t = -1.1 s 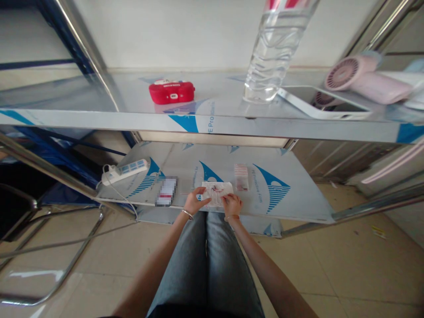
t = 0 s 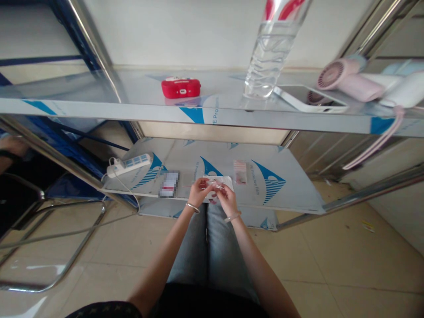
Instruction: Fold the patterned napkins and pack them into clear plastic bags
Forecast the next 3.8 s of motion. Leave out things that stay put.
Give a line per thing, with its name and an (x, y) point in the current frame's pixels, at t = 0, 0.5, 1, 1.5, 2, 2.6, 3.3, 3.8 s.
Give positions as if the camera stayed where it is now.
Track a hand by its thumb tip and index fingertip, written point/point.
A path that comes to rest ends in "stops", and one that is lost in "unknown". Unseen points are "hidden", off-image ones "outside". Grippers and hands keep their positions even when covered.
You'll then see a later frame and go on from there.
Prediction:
small clear plastic bag: (214, 185) (213, 201) (215, 217) (216, 221) (216, 225) (213, 222) (220, 220) (213, 222)
left hand: (214, 185)/(210, 182) (211, 194)/(208, 191) (211, 204)/(209, 203) (210, 210)/(208, 208) (213, 213)/(213, 210) (212, 210)/(213, 207) (217, 209)/(218, 204) (213, 211)/(217, 208)
right hand: (215, 189)/(215, 184) (222, 195)/(220, 193) (225, 202)/(224, 199) (225, 208)/(223, 204) (221, 211)/(220, 207) (218, 210)/(217, 206) (226, 207)/(220, 204) (216, 213)/(215, 208)

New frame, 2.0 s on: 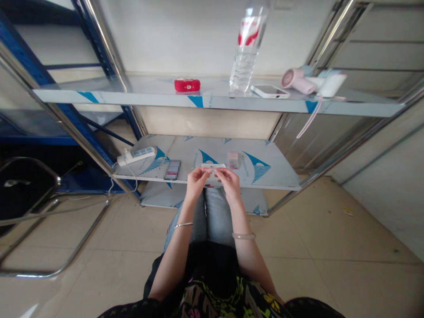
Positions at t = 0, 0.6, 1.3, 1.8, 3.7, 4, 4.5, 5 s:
small clear plastic bag: (213, 171) (211, 167) (215, 167) (211, 169) (225, 169) (235, 158) stops
left hand: (211, 170)/(211, 171) (210, 168)/(211, 168) (213, 168)/(214, 167) (211, 171)/(213, 171) (224, 176)/(219, 168) (230, 175)/(228, 166) (224, 174)/(224, 168) (233, 168)/(232, 162)
right hand: (216, 169)/(215, 170) (214, 167)/(213, 168) (220, 166)/(216, 167) (213, 171)/(212, 170) (228, 173)/(229, 171) (237, 166)/(237, 165) stops

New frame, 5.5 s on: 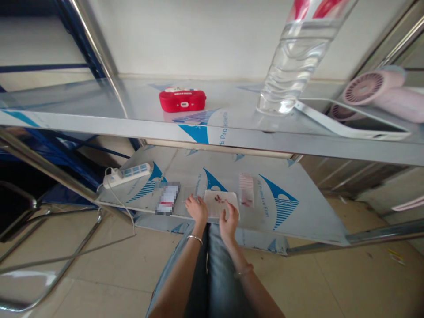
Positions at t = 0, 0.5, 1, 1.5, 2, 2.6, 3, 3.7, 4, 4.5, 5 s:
small clear plastic bag: hidden (185, 198) (205, 208) (213, 202) (217, 207) (217, 212) (216, 212) (218, 212) (217, 212) stops
left hand: (198, 197)/(193, 195) (188, 203)/(184, 201) (200, 206)/(199, 206) (212, 205)/(214, 201) (219, 209)/(221, 204) (219, 212)/(220, 211) (217, 211)/(217, 214) (220, 212)/(218, 218) (218, 212)/(218, 219) (214, 211)/(213, 214) (208, 208)/(208, 210)
right hand: (225, 211)/(226, 202) (221, 222)/(219, 214) (207, 217)/(208, 206) (215, 206)/(214, 201) (219, 203)/(219, 206) (218, 206)/(218, 211) (217, 207)/(216, 212) (218, 211)/(217, 212) (220, 209)/(218, 214) (219, 209)/(217, 211) (220, 210)/(217, 210)

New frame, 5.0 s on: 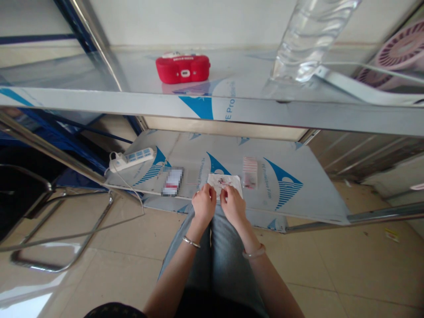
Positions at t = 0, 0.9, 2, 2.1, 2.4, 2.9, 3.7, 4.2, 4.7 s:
small clear plastic bag: (218, 193) (219, 198) (213, 196) (212, 194) (214, 192) (216, 188) (214, 185) stops
left hand: (212, 190)/(212, 192) (220, 198)/(220, 200) (220, 201)/(212, 187) (219, 199)/(211, 186) (221, 196)/(214, 186) (222, 191)/(216, 182) (221, 189)/(216, 179) (218, 189)/(215, 179) (216, 189)/(214, 179)
right hand: (224, 191)/(221, 192) (222, 196)/(222, 188) (232, 183)/(229, 183) (231, 183)/(229, 184) (228, 179)/(229, 180) (227, 182)/(226, 182) (220, 179)/(220, 179) (226, 184)/(226, 185) (217, 180)/(217, 180)

